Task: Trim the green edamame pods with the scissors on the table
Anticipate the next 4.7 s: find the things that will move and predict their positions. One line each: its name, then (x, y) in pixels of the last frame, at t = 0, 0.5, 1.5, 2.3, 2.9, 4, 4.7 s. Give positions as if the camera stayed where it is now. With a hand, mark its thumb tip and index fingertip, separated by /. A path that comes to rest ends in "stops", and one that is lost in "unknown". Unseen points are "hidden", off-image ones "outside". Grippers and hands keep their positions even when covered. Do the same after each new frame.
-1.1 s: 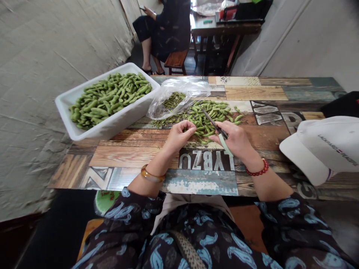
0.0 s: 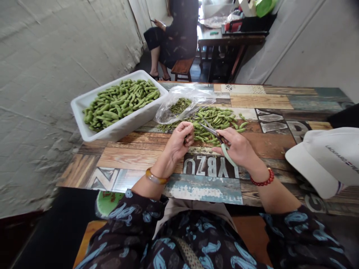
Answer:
small handful of green edamame pods: (187, 137) (193, 137) (190, 138) (197, 136) (193, 135) stops
left hand: (196, 127)/(189, 129) (203, 131)/(196, 132) (197, 129)/(193, 127) (200, 139)/(202, 138) (206, 136)/(197, 133) (207, 136)/(201, 140) (200, 131)/(195, 130)

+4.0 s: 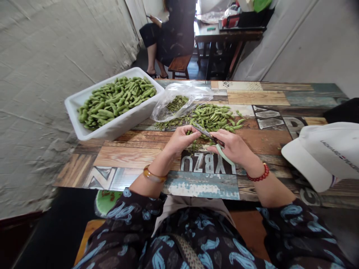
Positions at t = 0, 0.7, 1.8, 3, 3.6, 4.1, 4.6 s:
scissors with pale green handles: (212, 139) (213, 134) (212, 135) (222, 132) (275, 108) (268, 108) (255, 116)
loose pile of green edamame pods: (213, 118) (213, 118) (213, 118) (213, 118) (226, 123) (215, 121) (206, 134)
left hand: (204, 133)/(198, 137) (197, 128)/(191, 128) (202, 132)/(195, 131) (119, 89)/(115, 84) (224, 119)/(225, 110) (230, 124)/(230, 118) (200, 129)/(204, 128)
right hand: (208, 149)/(208, 138) (208, 149)/(208, 132) (207, 150)/(207, 134) (215, 140)/(216, 129) (267, 107)/(264, 98) (259, 110)/(258, 99) (245, 117)/(242, 106)

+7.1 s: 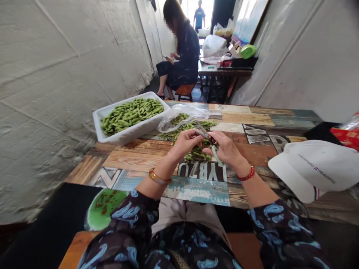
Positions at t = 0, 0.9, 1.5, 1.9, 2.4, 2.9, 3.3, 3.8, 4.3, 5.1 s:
scissors with pale green handles: (210, 139) (214, 138) (212, 137) (211, 138) (217, 136) (215, 137) (215, 138) (212, 139) (208, 143) (213, 138)
small handful of green edamame pods: (198, 137) (196, 134) (196, 133) (196, 134) (186, 128) (193, 141) (188, 134) (195, 135) (197, 139) (191, 133)
left hand: (206, 138)/(205, 138) (202, 135)/(198, 138) (201, 133)/(198, 134) (202, 134)/(198, 135) (188, 123)/(186, 127) (198, 144)/(196, 142) (195, 134)/(193, 135) (200, 134)/(199, 135) (205, 141)/(206, 141) (196, 131)/(196, 131)
right hand: (202, 150)/(203, 136) (209, 147)/(209, 134) (206, 150)/(207, 133) (205, 150)/(207, 135) (210, 143)/(212, 132) (209, 143)/(212, 133) (209, 144)/(211, 133) (207, 148)/(208, 136) (203, 154)/(204, 139) (206, 147)/(209, 135)

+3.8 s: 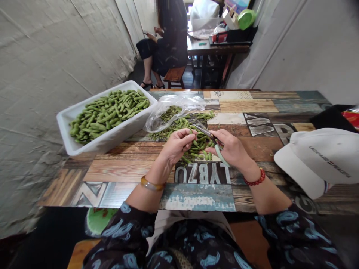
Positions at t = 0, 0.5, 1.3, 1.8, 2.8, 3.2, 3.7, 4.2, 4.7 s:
small handful of green edamame pods: (191, 136) (194, 141) (186, 134) (191, 135) (174, 136) (183, 134) (179, 131) (201, 144) (190, 138)
left hand: (198, 135)/(196, 135) (204, 143)/(205, 142) (192, 131)/(193, 130) (198, 134)/(195, 135) (179, 123)/(176, 129) (189, 133)/(189, 131) (188, 129)/(187, 130) (207, 147)/(207, 148) (201, 138)/(195, 140)
right hand: (206, 150)/(207, 134) (202, 157)/(202, 139) (205, 149)/(208, 133) (203, 152)/(205, 133) (209, 144)/(212, 130) (207, 146)/(210, 132) (208, 144)/(210, 132) (213, 142)/(210, 137) (207, 147)/(209, 133)

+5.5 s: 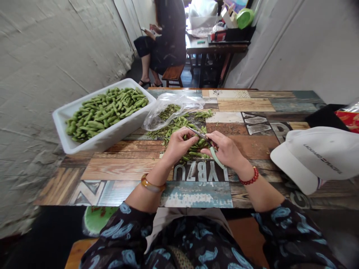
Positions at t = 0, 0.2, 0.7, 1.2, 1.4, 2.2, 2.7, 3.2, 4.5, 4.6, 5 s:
scissors with pale green handles: (208, 140) (207, 140) (210, 138) (208, 137) (208, 137) (215, 135) (212, 137) (212, 136) (209, 138) (210, 137) (206, 137)
small handful of green edamame pods: (190, 136) (188, 135) (184, 135) (187, 134) (189, 135) (167, 129) (181, 132) (184, 135) (192, 138) (194, 138) (188, 134)
left hand: (199, 138)/(194, 141) (197, 137)/(192, 141) (192, 130)/(188, 130) (195, 133)/(190, 133) (196, 133)/(191, 134) (170, 120)/(168, 124) (185, 131)/(185, 132) (192, 136)/(191, 137) (202, 136)/(200, 141) (202, 135)/(200, 140) (196, 131)/(197, 134)
right hand: (201, 151)/(203, 140) (201, 151)/(203, 141) (202, 149)/(204, 134) (201, 150)/(204, 134) (201, 151)/(203, 134) (205, 143)/(207, 132) (204, 146)/(205, 133) (204, 144)/(207, 132) (203, 147)/(204, 134) (204, 146)/(205, 132) (202, 149)/(202, 135)

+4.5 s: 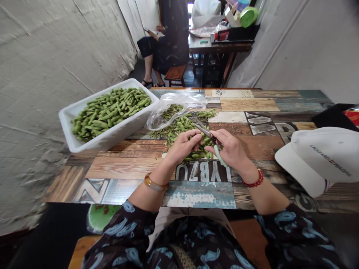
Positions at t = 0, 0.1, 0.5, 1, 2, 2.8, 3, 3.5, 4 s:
scissors with pale green handles: (212, 138) (213, 137) (209, 137) (209, 137) (214, 138) (209, 138) (210, 140) (218, 135) (214, 138)
small handful of green edamame pods: (195, 137) (196, 138) (191, 134) (191, 133) (192, 134) (192, 142) (189, 138) (183, 134) (197, 138)
left hand: (204, 135)/(203, 141) (205, 135)/(203, 140) (199, 131)/(199, 133) (199, 131)/(200, 132) (202, 133)/(196, 134) (201, 131)/(194, 135) (200, 131)/(193, 134) (190, 125)/(188, 132) (200, 140)/(199, 142)

